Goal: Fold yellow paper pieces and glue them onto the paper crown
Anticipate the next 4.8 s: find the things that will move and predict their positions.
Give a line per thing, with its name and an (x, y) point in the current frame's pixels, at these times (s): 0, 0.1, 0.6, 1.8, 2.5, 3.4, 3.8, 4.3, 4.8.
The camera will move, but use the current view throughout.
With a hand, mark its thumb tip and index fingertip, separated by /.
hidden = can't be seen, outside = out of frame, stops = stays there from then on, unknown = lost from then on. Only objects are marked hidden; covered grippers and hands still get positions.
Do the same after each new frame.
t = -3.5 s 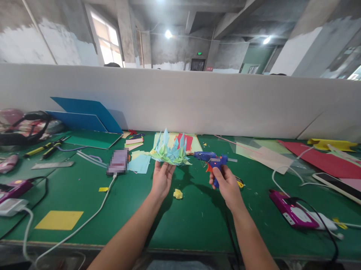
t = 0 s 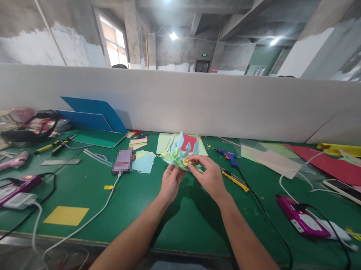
small yellow paper flower: (187, 161) (186, 161) (185, 163) (182, 166) stops
right hand: (190, 164)/(187, 162) (190, 164)/(186, 163) (189, 164)/(184, 164) (185, 165)/(183, 171) (185, 165)/(182, 171) (184, 165)/(182, 170) (185, 165)/(182, 171) (186, 165)/(182, 171) (203, 166)/(200, 162)

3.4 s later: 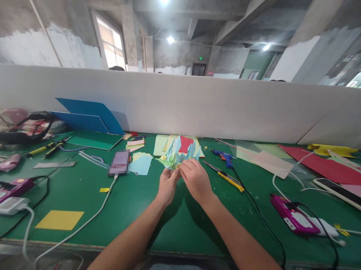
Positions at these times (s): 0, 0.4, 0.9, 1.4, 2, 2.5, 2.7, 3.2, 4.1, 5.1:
blue and green paper crown: (179, 153) (180, 153) (181, 153) (181, 158) (182, 159) (185, 159) (196, 152) (219, 129) (216, 139) (216, 139)
small yellow paper flower: (177, 167) (178, 167) (178, 167) (179, 167) (178, 167) (177, 167) (186, 159) (207, 130) (206, 139) (206, 139)
left hand: (181, 168)/(177, 166) (181, 167)/(176, 167) (182, 168)/(177, 167) (180, 165)/(175, 165) (178, 164)/(175, 165) (174, 163)/(177, 162) (177, 164)/(183, 163) (181, 168)/(184, 166) (185, 176)/(185, 172) unknown
right hand: (181, 166)/(178, 171) (181, 166)/(179, 172) (182, 166)/(179, 172) (198, 167)/(196, 164) (205, 157)/(205, 149) (202, 150)/(202, 148) (213, 137)/(214, 136) (232, 120)/(240, 109) (194, 153)/(194, 149) (196, 152)/(195, 148)

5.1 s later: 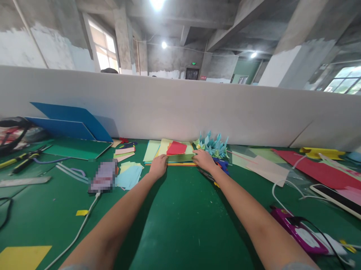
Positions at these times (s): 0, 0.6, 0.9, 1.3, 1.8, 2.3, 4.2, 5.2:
right hand: (191, 160)/(190, 156) (192, 154)/(192, 149) (192, 159)/(192, 154) (195, 161)/(195, 157) (193, 155)/(194, 151) (194, 158)/(196, 154) (178, 158)/(178, 155) (192, 160)/(192, 155)

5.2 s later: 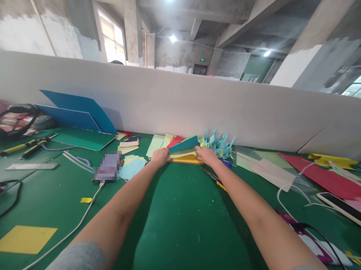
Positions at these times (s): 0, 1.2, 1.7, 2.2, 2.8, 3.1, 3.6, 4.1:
stack of multicolored paper: (176, 144) (176, 142) (177, 141) (190, 156) (177, 139) stops
bunch of yellow paper sheets: (184, 157) (185, 148) (187, 143) (189, 134) (183, 123) (173, 157) (175, 150) (178, 152)
large yellow paper sheet: hidden hidden hidden (187, 132) (183, 121) (173, 157) (174, 151) (172, 177)
left hand: (171, 158)/(169, 153) (170, 155)/(169, 151) (170, 154)/(170, 150) (175, 153)/(174, 150) (152, 140)/(162, 149) (151, 150)/(150, 150) (155, 151)/(153, 148) (162, 166)/(159, 162)
right hand: (195, 157)/(195, 152) (196, 150)/(196, 145) (199, 140)/(198, 140) (218, 113)/(215, 113) (212, 110)/(205, 109) (196, 157)/(195, 154) (192, 159)/(192, 154) (167, 206)/(168, 207)

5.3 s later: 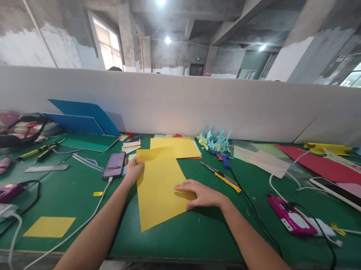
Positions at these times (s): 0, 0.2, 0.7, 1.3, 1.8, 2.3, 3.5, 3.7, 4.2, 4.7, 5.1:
large yellow paper sheet: (162, 186) (164, 183) (171, 192) (174, 177) (175, 197) (178, 184) (181, 186) (180, 186) (180, 185) (176, 186) (174, 188)
left hand: (143, 155)/(143, 153) (146, 156)/(147, 156) (153, 161)/(155, 161) (157, 174)/(158, 169) (174, 185)/(174, 185) (176, 175)/(171, 172) (173, 172)/(173, 171) (172, 171)/(172, 171) (171, 171)/(173, 172) (169, 172)/(169, 168) (165, 178)/(171, 169)
right hand: (183, 204)/(173, 186) (195, 177)/(185, 165) (187, 186)/(183, 182) (193, 170)/(190, 170) (189, 177)/(192, 165) (183, 181)/(185, 169) (184, 182)/(188, 168) (183, 182)/(188, 169) (182, 182)/(188, 169) (182, 181)/(189, 162) (180, 186)/(173, 183)

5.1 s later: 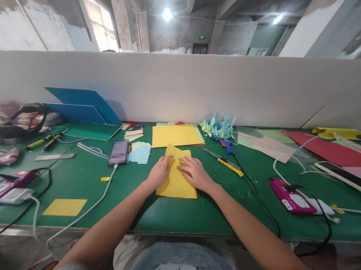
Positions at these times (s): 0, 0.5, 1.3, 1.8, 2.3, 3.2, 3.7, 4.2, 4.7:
large yellow paper sheet: (177, 174) (177, 176) (177, 175) (177, 173) (173, 171) (170, 168) (172, 169) (172, 168) (162, 160)
left hand: (167, 165)/(172, 156) (171, 169)/(171, 164) (172, 173)/(170, 167) (169, 171)/(167, 164) (166, 166)/(164, 160) (165, 162)/(163, 157) (165, 166)/(163, 160) (164, 165)/(162, 158) (148, 155)/(153, 150)
right hand: (182, 172)/(175, 169) (181, 173)/(174, 171) (185, 180)/(179, 180) (181, 160)/(181, 155) (181, 162)/(182, 159) (186, 186)/(187, 190) (179, 157)/(179, 153) (180, 149)/(181, 146) (215, 160)/(213, 158)

